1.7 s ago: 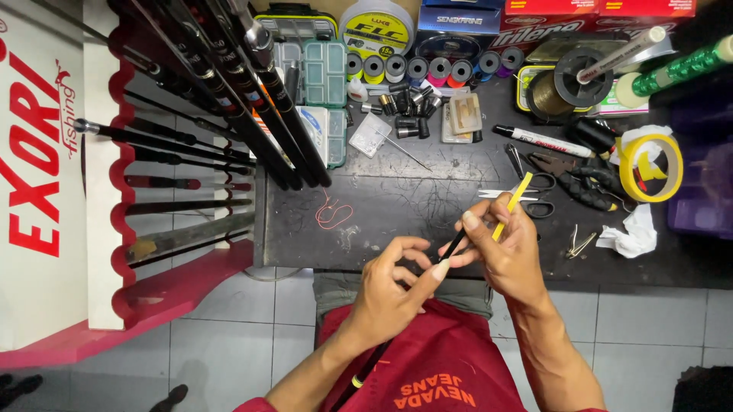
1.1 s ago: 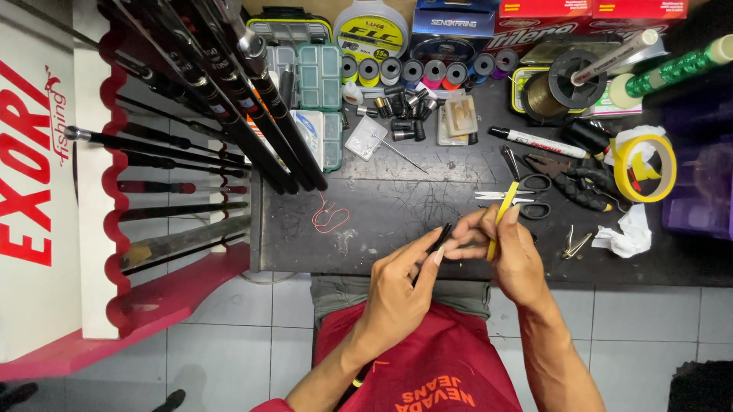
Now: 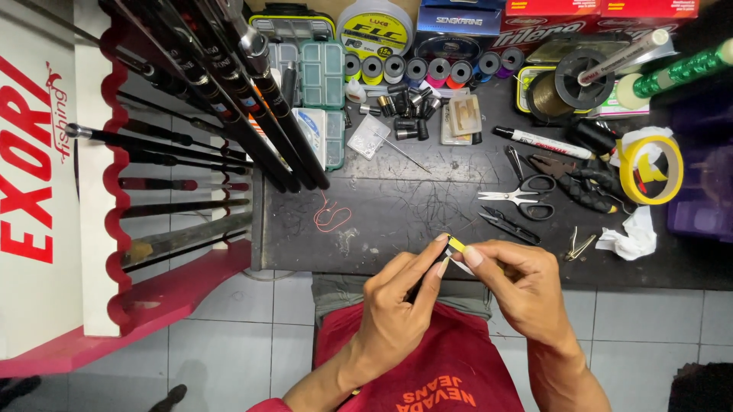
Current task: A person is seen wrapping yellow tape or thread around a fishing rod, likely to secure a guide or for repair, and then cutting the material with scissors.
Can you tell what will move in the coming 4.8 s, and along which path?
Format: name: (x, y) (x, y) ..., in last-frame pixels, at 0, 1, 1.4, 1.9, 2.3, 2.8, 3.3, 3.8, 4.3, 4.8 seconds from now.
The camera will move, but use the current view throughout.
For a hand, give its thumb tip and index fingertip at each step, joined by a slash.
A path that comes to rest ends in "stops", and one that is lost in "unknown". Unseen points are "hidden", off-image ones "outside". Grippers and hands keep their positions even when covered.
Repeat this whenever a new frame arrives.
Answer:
strip of yellow tape: (460, 248) (461, 251) (461, 250) (468, 250) (474, 258) (471, 262) (471, 267) (469, 267) (469, 267) (467, 257)
left hand: (440, 267)/(443, 237) (441, 270)/(446, 241) (438, 270)/(444, 241) (429, 266)/(434, 237) (424, 271)/(440, 244) (433, 277)/(430, 274) (425, 273)/(440, 282) (434, 275)/(434, 282) (432, 272)/(450, 280) (441, 271)/(454, 275)
right hand: (467, 255)/(455, 259) (467, 257)/(454, 263) (466, 256)/(454, 264) (478, 258)/(470, 266) (484, 264)/(477, 272) (482, 267)/(477, 273) (481, 275)/(472, 283) (474, 269)/(463, 268) (470, 270)/(469, 268) (466, 259)/(463, 233)

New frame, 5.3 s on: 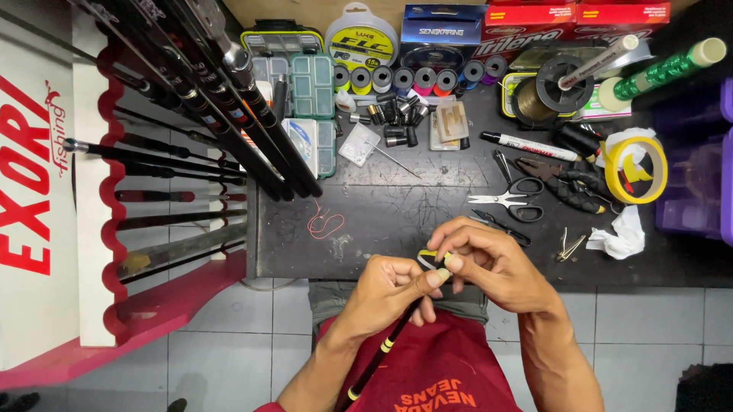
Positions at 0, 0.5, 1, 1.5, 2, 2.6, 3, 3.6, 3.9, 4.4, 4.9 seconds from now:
black fishing rod with yellow bands: (392, 335) (386, 327) (400, 311) (377, 335) (365, 353) (364, 356) (391, 330) (379, 332) (375, 336) (368, 336) (368, 337)
strip of yellow tape: (427, 259) (434, 306) (455, 278) (450, 296) (453, 286) (453, 287) (440, 271) (429, 302) (427, 293) (460, 283) (458, 268)
left hand: (442, 275)/(434, 298) (411, 257)/(406, 293) (408, 298)/(426, 291) (402, 301)/(433, 286) (405, 306)/(414, 329) (406, 309)/(421, 326) (411, 303)/(428, 306) (408, 273)/(403, 291) (419, 272)/(414, 257) (411, 274)/(406, 268) (404, 273)/(423, 279)
right hand: (448, 260)/(436, 260) (445, 230)/(432, 235) (485, 193)/(475, 202) (448, 249)/(431, 254) (427, 287)/(417, 288) (427, 292)/(418, 294) (467, 229)/(460, 236) (432, 232)/(428, 239) (434, 254)/(425, 243) (489, 314)/(490, 329) (478, 278)/(487, 299)

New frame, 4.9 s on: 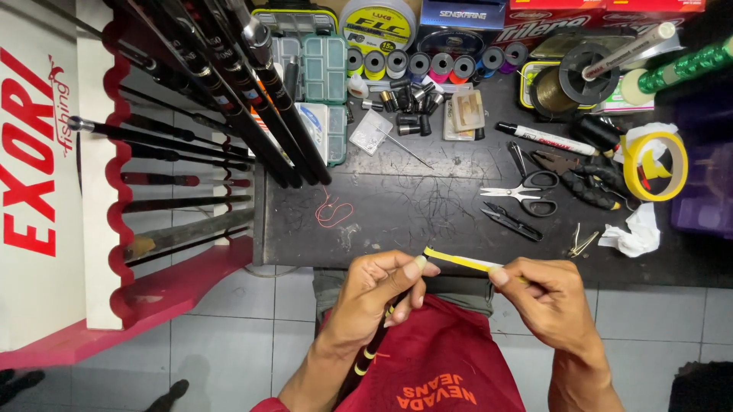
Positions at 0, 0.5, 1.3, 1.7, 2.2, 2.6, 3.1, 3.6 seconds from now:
black fishing rod with yellow bands: (380, 331) (381, 333) (385, 339) (387, 344) (387, 342) (398, 317) (415, 308) (378, 353)
strip of yellow tape: (472, 263) (473, 266) (471, 269) (466, 263) (444, 257) (450, 256) (465, 230) (429, 280)
left hand: (418, 267)/(437, 273) (428, 275)/(414, 275) (425, 273)/(439, 295) (427, 277)/(436, 308) (430, 266)/(445, 285) (424, 291)/(422, 307) (424, 296)/(444, 303) (412, 295)/(438, 299)
right hand: (493, 273)/(501, 295) (493, 277)/(502, 300) (487, 275)/(492, 295) (470, 265)/(472, 275) (447, 254)/(434, 255) (469, 208)/(463, 215) (502, 191)/(494, 202) (436, 276)/(421, 277)

